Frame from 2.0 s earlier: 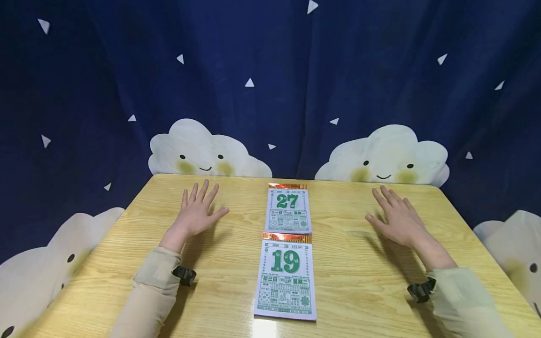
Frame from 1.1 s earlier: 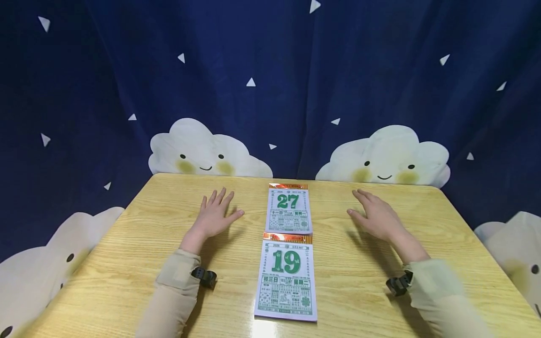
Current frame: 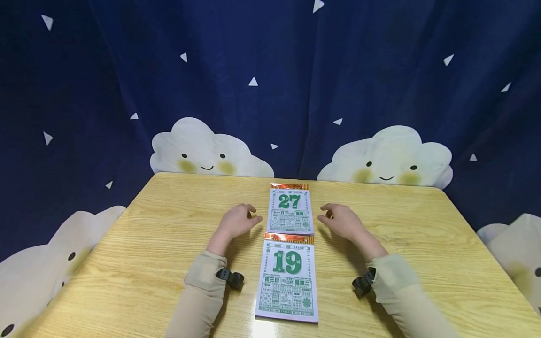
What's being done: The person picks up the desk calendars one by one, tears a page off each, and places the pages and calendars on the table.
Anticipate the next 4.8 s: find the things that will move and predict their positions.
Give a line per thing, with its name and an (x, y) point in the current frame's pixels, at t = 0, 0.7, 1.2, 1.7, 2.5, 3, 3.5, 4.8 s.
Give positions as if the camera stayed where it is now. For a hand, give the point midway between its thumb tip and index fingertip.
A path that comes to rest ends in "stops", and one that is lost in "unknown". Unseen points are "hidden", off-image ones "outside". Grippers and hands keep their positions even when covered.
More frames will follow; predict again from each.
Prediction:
green and white tear-off calendar: (291, 208) (291, 209) (290, 208) (291, 205) (292, 197) stops
calendar page numbered 27: (291, 210) (291, 211) (290, 210) (291, 207) (292, 200) (294, 196) stops
left hand: (261, 214) (271, 218) (273, 218) (275, 212) (271, 202) stops
right hand: (322, 212) (310, 224) (311, 220) (312, 216) (315, 207) (318, 205) (318, 204) (303, 219)

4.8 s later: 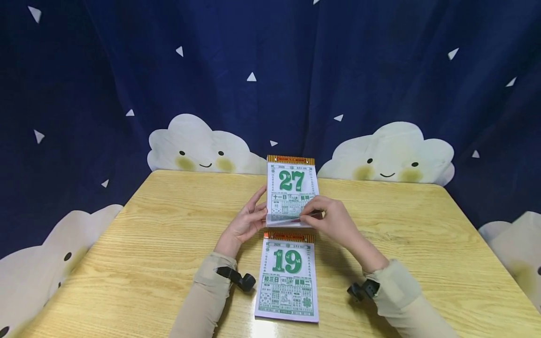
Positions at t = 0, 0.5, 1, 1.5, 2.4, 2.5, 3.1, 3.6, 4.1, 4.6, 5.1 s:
green and white tear-off calendar: (292, 192) (293, 192) (292, 193) (291, 192) (284, 190) (285, 190) (275, 189) (272, 189) (268, 193) (267, 197) (265, 199)
calendar page numbered 27: (292, 192) (293, 187) (303, 171) (313, 171) (335, 151) (337, 150) (355, 150) (357, 157) (355, 165) (354, 173) (354, 177)
left hand: (270, 198) (269, 197) (268, 198) (268, 198) (262, 196) (261, 196) (253, 196) (250, 195) (248, 198) stops
right hand: (303, 218) (312, 194) (328, 173) (338, 166) (366, 155) (369, 155) (387, 155) (390, 161) (388, 167) (386, 172) (384, 174)

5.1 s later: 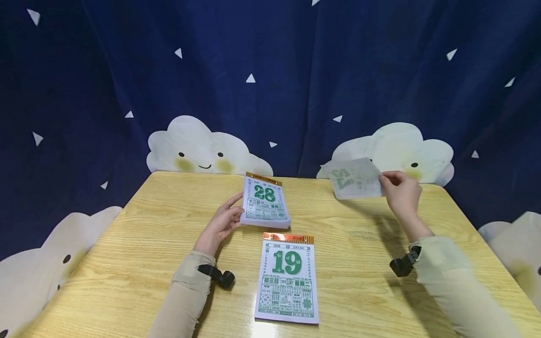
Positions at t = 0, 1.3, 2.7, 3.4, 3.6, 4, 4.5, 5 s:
calendar page numbered 27: (353, 178) (333, 201) (329, 208) (335, 209) stops
left hand: (246, 202) (246, 205) (250, 207) (247, 210) (247, 217) (253, 228) (260, 238) (266, 244)
right hand: (383, 174) (349, 210) (337, 228) (329, 228) (325, 230) (319, 237) (316, 243) (316, 249)

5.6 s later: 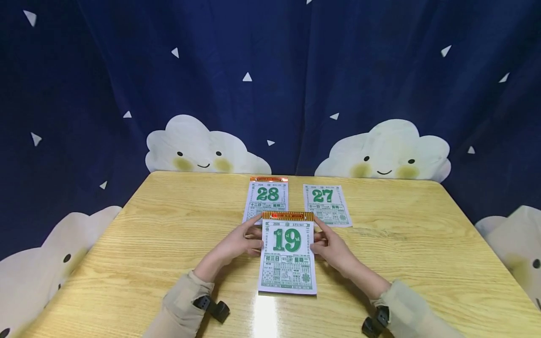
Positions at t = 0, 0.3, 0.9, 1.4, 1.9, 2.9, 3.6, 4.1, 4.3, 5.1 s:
green and white tear-off calendar: (287, 253) (287, 246) (291, 219) (294, 213) (295, 213) (291, 211) (291, 210) (291, 211) (289, 213) (283, 212)
calendar page numbered 19: (287, 256) (287, 250) (291, 223) (294, 217) (295, 217) (291, 210) (291, 203) (308, 190) (313, 188) (323, 177)
left hand: (265, 228) (265, 221) (267, 206) (268, 204) (268, 203) (266, 202) (264, 201) (265, 201) (264, 201) (259, 201)
right hand: (315, 231) (316, 226) (319, 206) (322, 199) (310, 210) (295, 240) (310, 207) (333, 184) (339, 180) (355, 174)

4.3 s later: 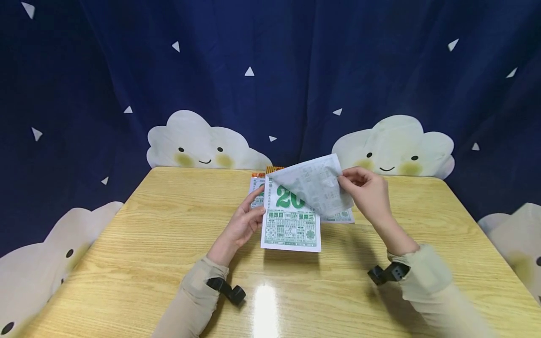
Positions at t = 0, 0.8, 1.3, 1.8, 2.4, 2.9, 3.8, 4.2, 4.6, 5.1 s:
green and white tear-off calendar: (292, 209) (285, 208) (277, 207) (264, 207) (258, 217) (258, 230) (258, 251) (258, 253) (259, 259) (260, 262)
calendar page numbered 19: (315, 184) (326, 174) (339, 165) (354, 167) (359, 178) (362, 194) (353, 212) (339, 230) (332, 242) (335, 252)
left hand: (266, 197) (261, 197) (253, 197) (241, 199) (236, 207) (239, 216) (239, 233) (240, 237) (241, 245) (241, 251)
right hand: (342, 176) (358, 170) (372, 167) (387, 168) (393, 176) (396, 187) (383, 207) (367, 227) (353, 255) (343, 280)

